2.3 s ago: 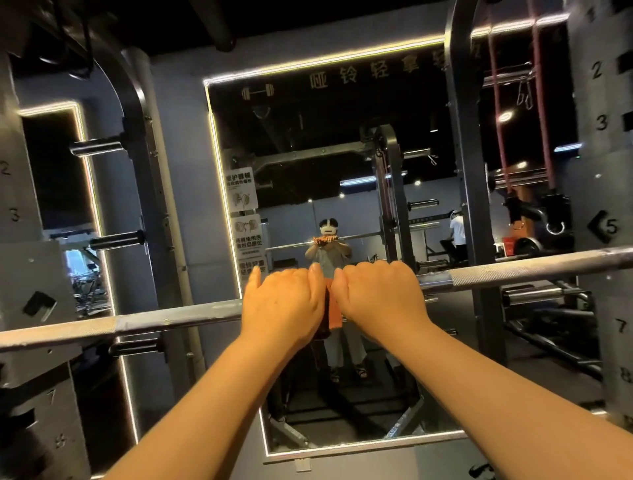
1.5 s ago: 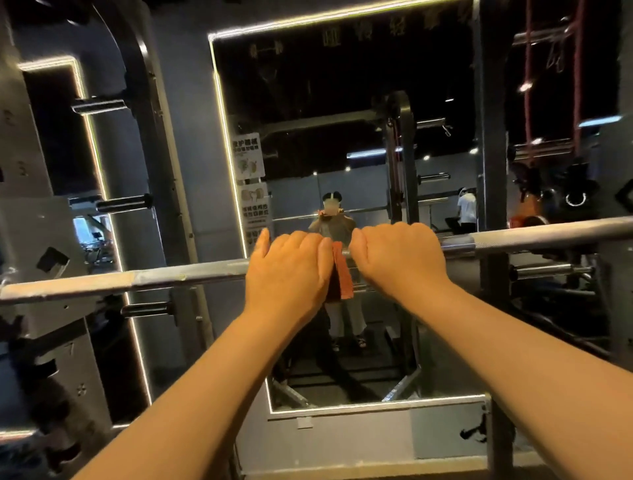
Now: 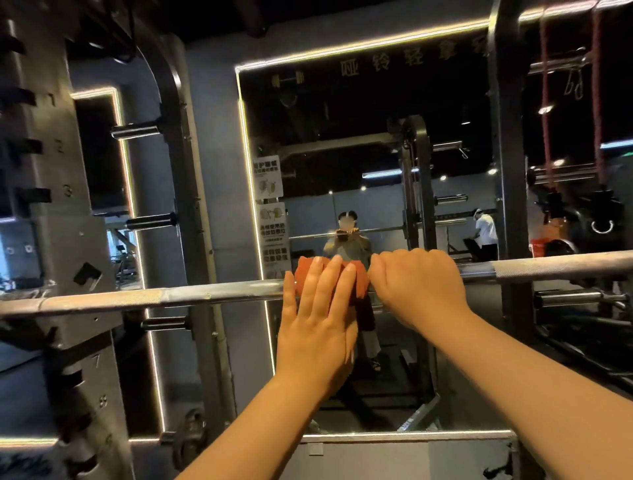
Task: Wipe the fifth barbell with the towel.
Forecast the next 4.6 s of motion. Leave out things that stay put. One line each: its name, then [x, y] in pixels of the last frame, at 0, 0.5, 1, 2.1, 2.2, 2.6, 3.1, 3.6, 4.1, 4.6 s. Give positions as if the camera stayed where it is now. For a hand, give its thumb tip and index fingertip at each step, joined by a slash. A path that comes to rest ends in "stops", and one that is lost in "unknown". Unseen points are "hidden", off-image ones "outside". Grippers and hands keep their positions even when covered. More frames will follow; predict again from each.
orange towel with black stripes: [331, 277] [338, 278] [365, 283] [341, 285] [366, 287] [334, 283] [353, 286] [348, 288] [344, 288] [332, 289]
left hand: [355, 312]/[348, 268] [359, 287]/[352, 272] [361, 280]/[353, 271] [330, 272]/[322, 275] [356, 278]/[350, 271] [316, 270]/[309, 276] [341, 278]/[331, 272] [333, 289]/[325, 270] [328, 288]/[323, 268] [316, 296]/[308, 271]
right hand: [377, 259]/[390, 279] [371, 261]/[384, 273] [374, 257]/[389, 276] [376, 260]/[388, 274] [373, 271]/[389, 275] [377, 263]/[386, 270] [376, 264]/[387, 274] [378, 260]/[385, 273] [377, 264]/[396, 282] [382, 278]/[385, 271]

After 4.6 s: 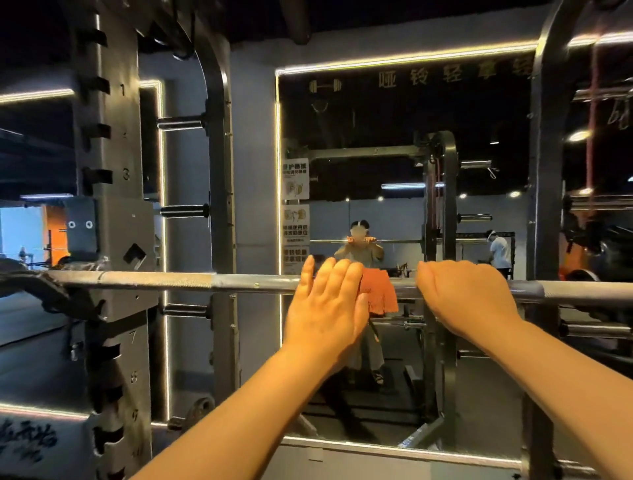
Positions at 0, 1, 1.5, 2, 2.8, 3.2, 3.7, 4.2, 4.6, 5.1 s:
orange towel with black stripes: [376, 291] [315, 292] [304, 295] [394, 284] [380, 277] [456, 282] [502, 278] [448, 278] [457, 274] [387, 276]
left hand: [362, 296]/[352, 271] [301, 275]/[296, 266] [291, 266]/[282, 276] [296, 260]/[283, 282] [295, 260]/[280, 288] [295, 260]/[282, 287] [291, 262]/[279, 288] [286, 265]/[274, 284] [289, 265]/[277, 286] [290, 273]/[284, 274]
right hand: [425, 286]/[429, 279] [312, 267]/[325, 271] [309, 274]/[318, 270] [407, 285]/[412, 288] [384, 283]/[387, 276] [470, 272]/[464, 283] [509, 280]/[504, 274] [456, 272]/[454, 279] [476, 270]/[477, 288] [394, 272]/[393, 284]

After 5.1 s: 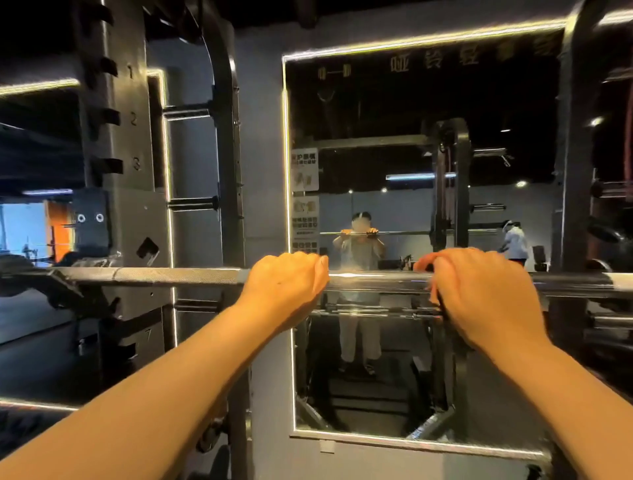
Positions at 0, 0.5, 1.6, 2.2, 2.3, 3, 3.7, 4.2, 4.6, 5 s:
orange towel with black stripes: [428, 269] [342, 268] [328, 297] [317, 270] [315, 266] [369, 291] [367, 265] [499, 284] [531, 298] [468, 295]
left hand: [321, 267]/[313, 268] [304, 261]/[289, 281] [293, 266]/[280, 270] [286, 257]/[278, 280] [287, 257]/[279, 281] [286, 259]/[275, 284] [286, 264]/[273, 283] [281, 259]/[269, 281] stops
right hand: [438, 266]/[434, 278] [345, 271]/[353, 268] [317, 257]/[330, 268] [314, 251]/[328, 268] [311, 267]/[327, 265] [377, 256]/[387, 274] [369, 271]/[377, 277] [530, 258]/[509, 283] [564, 255]/[541, 280] [468, 270]/[464, 268]

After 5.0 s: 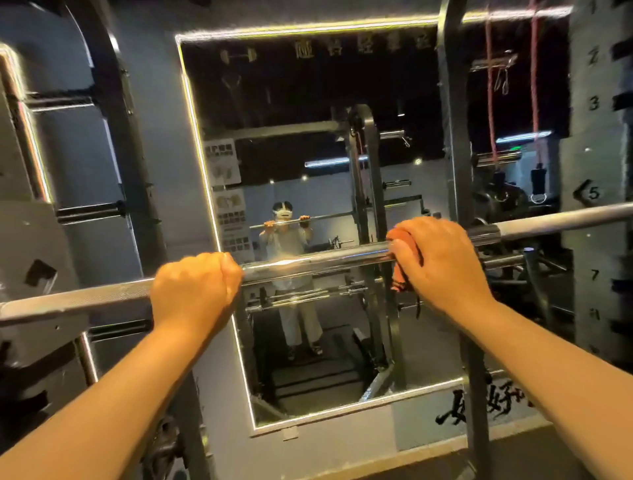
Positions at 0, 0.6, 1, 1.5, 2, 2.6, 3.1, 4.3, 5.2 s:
orange towel with black stripes: [402, 259] [358, 264] [277, 263] [261, 266] [253, 272] [306, 255] [291, 259] [230, 280] [229, 271]
left hand: [225, 258]/[210, 282] [229, 255]/[215, 281] [229, 253]/[219, 282] [230, 257]/[219, 270] [232, 258]/[224, 271] [214, 255]/[203, 285] [207, 269]/[202, 274] [196, 263]/[191, 284] [196, 263]/[192, 286]
right hand: [399, 237]/[395, 236] [358, 237]/[354, 242] [273, 276]/[290, 258] [257, 282]/[278, 263] [247, 294]/[268, 263] [239, 273]/[256, 267] [222, 279]/[240, 264] [222, 264]/[238, 263] [224, 283]/[239, 258]

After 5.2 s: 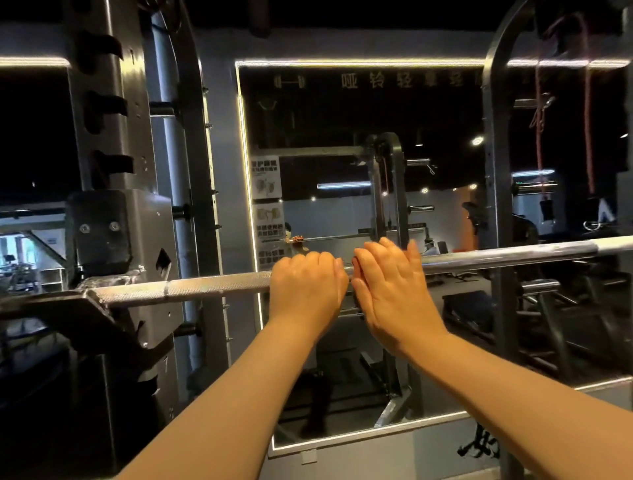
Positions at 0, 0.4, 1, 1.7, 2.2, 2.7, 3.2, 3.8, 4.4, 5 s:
orange towel with black stripes: [356, 267] [355, 268] [353, 268] [366, 299] [357, 299] [351, 279] [339, 271] [330, 291] [316, 279] [318, 292]
left hand: [335, 256]/[322, 279] [335, 257]/[320, 277] [335, 257]/[322, 276] [334, 257]/[319, 278] [334, 258]/[320, 277] [337, 262]/[323, 275] [300, 269]/[293, 285] [304, 257]/[296, 282] [305, 253]/[293, 280] [302, 262]/[293, 281]
right hand: [358, 276]/[360, 257] [357, 257]/[361, 264] [355, 283]/[359, 261] [349, 245]/[355, 250] [352, 255]/[353, 256] [353, 270]/[355, 263] [344, 281]/[349, 263] [333, 275]/[337, 266] [320, 270]/[318, 263] [314, 264]/[317, 260]

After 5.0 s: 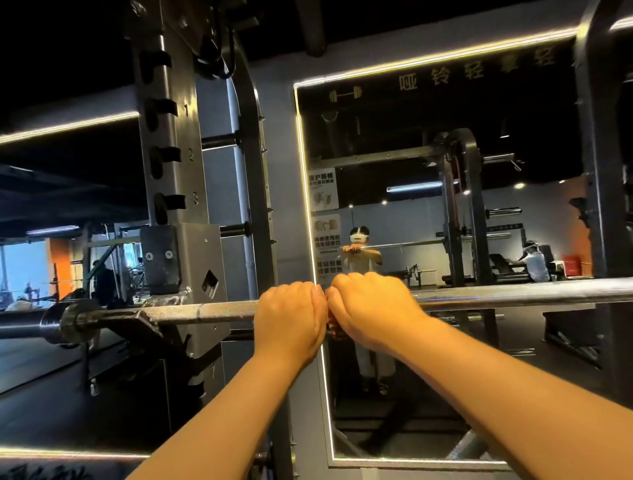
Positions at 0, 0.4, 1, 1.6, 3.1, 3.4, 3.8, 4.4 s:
orange towel with black stripes: [332, 322] [332, 318] [342, 310] [344, 320] [381, 314] [374, 310] [373, 306] [406, 309]
left hand: [320, 289]/[310, 309] [320, 285]/[311, 307] [319, 287]/[310, 309] [318, 284]/[311, 310] [319, 291]/[311, 310] [318, 312]/[307, 317] [353, 295]/[346, 296] [368, 296]/[356, 297]
right hand: [327, 294]/[335, 288] [333, 306]/[334, 289] [349, 297]/[356, 290] [338, 291]/[346, 280] [388, 281]/[400, 294] [373, 309]/[379, 288] [372, 305]/[380, 284] [405, 297]/[414, 286]

